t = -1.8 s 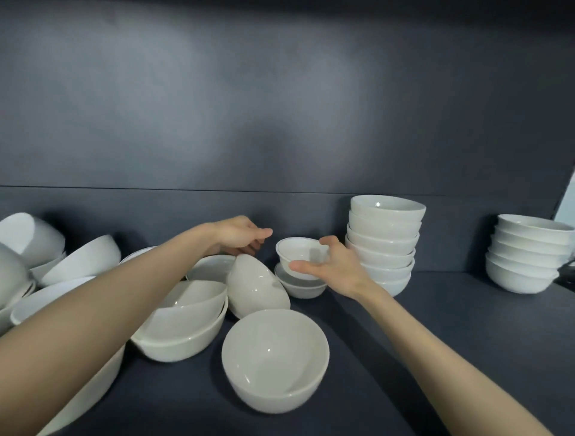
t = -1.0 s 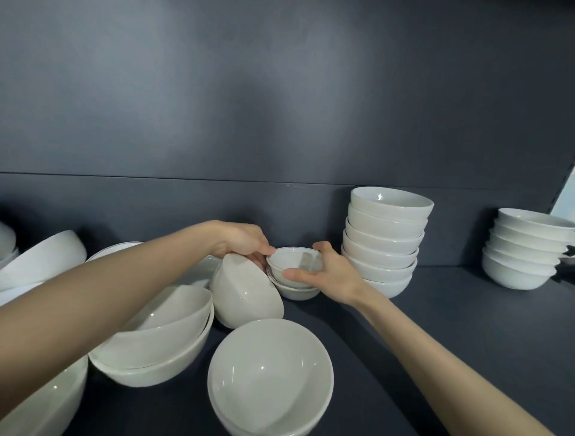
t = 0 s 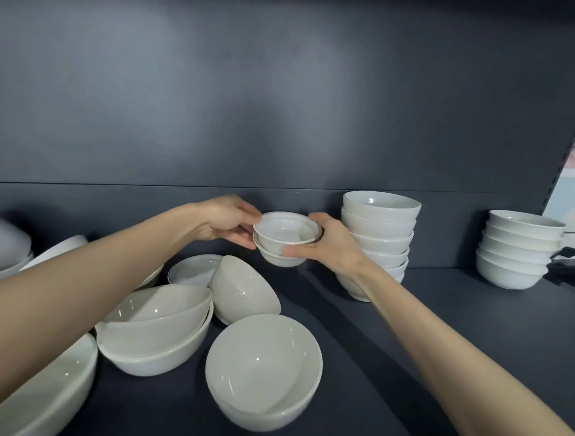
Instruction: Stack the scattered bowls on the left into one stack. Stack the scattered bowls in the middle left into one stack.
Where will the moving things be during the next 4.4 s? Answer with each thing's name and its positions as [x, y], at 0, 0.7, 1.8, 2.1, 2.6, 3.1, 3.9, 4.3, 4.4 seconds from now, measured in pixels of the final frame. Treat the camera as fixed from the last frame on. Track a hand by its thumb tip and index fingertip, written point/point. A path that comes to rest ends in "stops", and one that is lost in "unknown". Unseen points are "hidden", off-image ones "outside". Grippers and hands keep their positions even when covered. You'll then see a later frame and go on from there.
small shallow white dish: [286, 231] [371, 269] [451, 318] [455, 319] stops
small shallow white dish: [284, 253] [376, 306] [452, 349] [454, 350] [456, 345] stops
cream ceramic bowl: [264, 370] [264, 370] [264, 370] [264, 370] [264, 370] [268, 371] [337, 312] [337, 286] [338, 278]
cream ceramic bowl: [243, 289] [243, 289] [243, 289] [243, 289] [243, 289] [243, 289] [251, 295] [262, 294] [273, 299]
left hand: [261, 222]/[265, 227] [331, 257]/[334, 263] [429, 318]/[419, 309] [433, 317]/[411, 307] [369, 350]/[362, 344] [227, 381]/[199, 352] [243, 319]/[246, 280] [246, 320]/[246, 313] [258, 323]/[254, 322]
right hand: [281, 252]/[298, 226] [396, 298]/[396, 253] [487, 354]/[456, 289] [490, 353]/[460, 295] [429, 319]/[410, 290] outside/[282, 345] [343, 350]/[367, 339] [344, 315]/[366, 313] [345, 308]/[365, 307]

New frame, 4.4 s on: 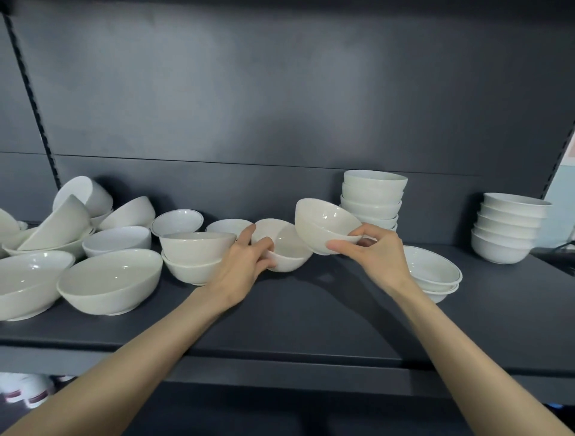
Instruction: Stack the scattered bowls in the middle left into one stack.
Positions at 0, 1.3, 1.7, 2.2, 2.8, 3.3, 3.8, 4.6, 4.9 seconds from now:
cream ceramic bowl: [328, 227] [299, 253] stops
cream ceramic bowl: [281, 245] [298, 280] stops
cream ceramic bowl: [197, 247] [197, 247] [197, 247] [197, 247] [198, 248] [202, 243] [198, 243] [277, 196] [303, 214]
cream ceramic bowl: [193, 271] [193, 271] [193, 271] [193, 271] [196, 272] [195, 270] [190, 269] [268, 225] [297, 241]
left hand: [268, 257]/[265, 256] [293, 291]/[275, 258] [287, 286]/[275, 265] [208, 256]/[204, 252] [174, 247]/[175, 236] [169, 258]/[161, 250] [167, 258]/[165, 252] [250, 206]/[249, 199] [286, 225]/[281, 218]
right hand: [328, 243]/[344, 245] [307, 277]/[315, 229] [308, 276]/[313, 238] [271, 228]/[272, 219] [197, 272]/[231, 230] [190, 272]/[224, 241] [196, 274]/[213, 243] [269, 230]/[296, 198] [306, 246]/[325, 213]

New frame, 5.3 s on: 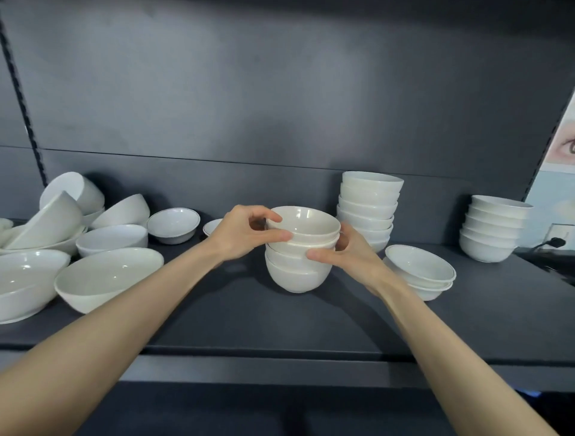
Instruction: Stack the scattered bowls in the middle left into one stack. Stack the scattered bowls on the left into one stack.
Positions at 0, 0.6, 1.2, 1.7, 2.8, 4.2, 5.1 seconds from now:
cream ceramic bowl: [299, 263] [300, 262] [299, 254] [299, 246] stops
cream ceramic bowl: [298, 280] [298, 280] [298, 271] [298, 261] [301, 258] stops
cream ceramic bowl: [303, 225] [303, 225] [302, 219] [301, 213] stops
cream ceramic bowl: [301, 248] [301, 248] [300, 241] [300, 234] stops
cream ceramic bowl: [107, 278] [107, 278] [107, 278] [107, 278] [126, 285] [138, 256] [195, 200]
left hand: [290, 234]/[284, 222] [307, 241]/[275, 205] [304, 233]/[285, 221] [307, 226]/[284, 205] [157, 266]/[151, 249] [48, 262]/[47, 242] [123, 204]/[124, 200]
right hand: [309, 257]/[316, 230] [305, 276]/[314, 233] [302, 266]/[311, 227] [303, 255]/[320, 226] [235, 252]/[241, 237] [108, 273]/[152, 229] [180, 205]/[207, 179]

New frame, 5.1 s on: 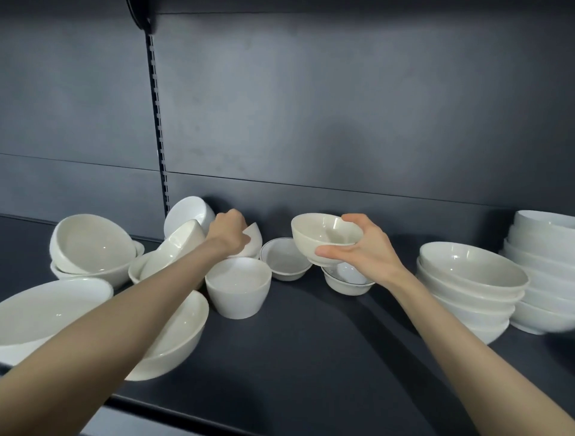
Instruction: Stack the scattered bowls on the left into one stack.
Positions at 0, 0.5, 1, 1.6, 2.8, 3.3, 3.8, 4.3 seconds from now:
cream ceramic bowl: [467, 307] [467, 307] [467, 307] [467, 307] [467, 307] [458, 308] [440, 291] [431, 278]
cream ceramic bowl: [476, 328] [476, 328] [476, 328] [476, 328] [476, 328] [460, 332] [442, 312] [431, 297]
cream ceramic bowl: [473, 271] [473, 271] [473, 271] [473, 271] [473, 271] [465, 282] [447, 267] [436, 255]
cream ceramic bowl: [469, 294] [469, 294] [469, 294] [469, 294] [469, 294] [459, 294] [441, 279] [432, 267]
cream ceramic bowl: [326, 238] [329, 219] [389, 197] [566, 185] [480, 243] [475, 244] [455, 232] [443, 223]
cream ceramic bowl: [248, 241] [251, 221] [308, 211] [468, 226] [475, 268] [469, 267] [450, 253] [439, 242]
left hand: [243, 235]/[242, 229] [250, 211]/[249, 204] [296, 216]/[305, 211] [449, 236]/[457, 227] [492, 290]/[441, 243] [474, 322]/[432, 253] [448, 306]/[423, 257] [432, 288]/[407, 256]
right hand: [317, 247]/[339, 213] [319, 224]/[346, 197] [371, 202]/[410, 178] [560, 189]/outside [485, 257]/[500, 216] [489, 273]/[506, 232] [464, 261]/[476, 232] [447, 247]/[464, 223]

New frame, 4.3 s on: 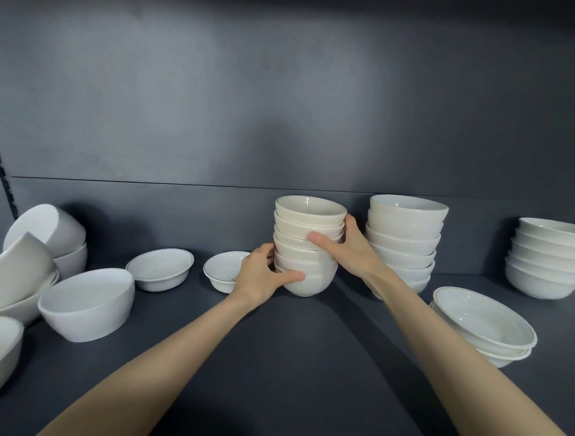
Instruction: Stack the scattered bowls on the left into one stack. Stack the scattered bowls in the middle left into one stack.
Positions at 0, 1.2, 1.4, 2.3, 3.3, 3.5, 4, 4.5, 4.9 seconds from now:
small shallow white dish: [160, 269] [165, 270] [167, 269] [173, 265] [291, 350] [286, 351] [286, 361] [296, 361] [410, 315]
small dark-rimmed white dish: [226, 271] [226, 272] [228, 271] [232, 257] [310, 314] [301, 320] [290, 336] [299, 334] [417, 286]
left hand: [303, 275]/[284, 246] [158, 270]/[154, 249] [170, 273]/[160, 241] [167, 281]/[167, 241] [305, 412]/[274, 299] [300, 420]/[252, 309] [286, 408]/[262, 336] [297, 403]/[277, 334] [425, 350]/[396, 286]
right hand: [308, 234]/[330, 210] [213, 285]/[228, 262] [206, 288]/[234, 251] [207, 265]/[253, 230] [310, 342]/[330, 293] [295, 357]/[316, 284] [281, 368]/[299, 317] [306, 372]/[314, 325] [450, 316]/[465, 285]

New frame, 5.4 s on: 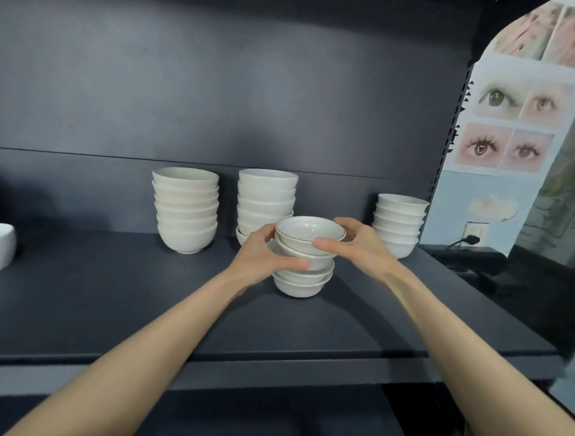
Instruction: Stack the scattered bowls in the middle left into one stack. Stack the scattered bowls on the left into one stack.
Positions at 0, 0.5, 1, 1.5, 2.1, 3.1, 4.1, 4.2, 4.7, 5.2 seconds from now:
small shallow white dish: [306, 255] [303, 263] [319, 262] [321, 262] [321, 262] [322, 261] [324, 257] [324, 257] [324, 257] hidden
small dark-rimmed white dish: [310, 234] [308, 242] [323, 242] [325, 242] [324, 242] [325, 240] [323, 241] [323, 241] [323, 241] hidden
left hand: [309, 263]/[293, 225] [305, 277]/[292, 236] [329, 278]/[307, 242] [324, 275]/[311, 247] [329, 270]/[312, 247] [329, 264]/[311, 235] [254, 249]/[246, 235] [222, 240]/[215, 226] outside outside
right hand: [314, 240]/[327, 219] [312, 250]/[321, 232] [329, 249]/[338, 227] [331, 247]/[341, 226] [331, 247]/[338, 227] [329, 247]/[332, 230] [292, 218]/[299, 203] [275, 210]/[284, 194] [68, 211]/[93, 192] outside

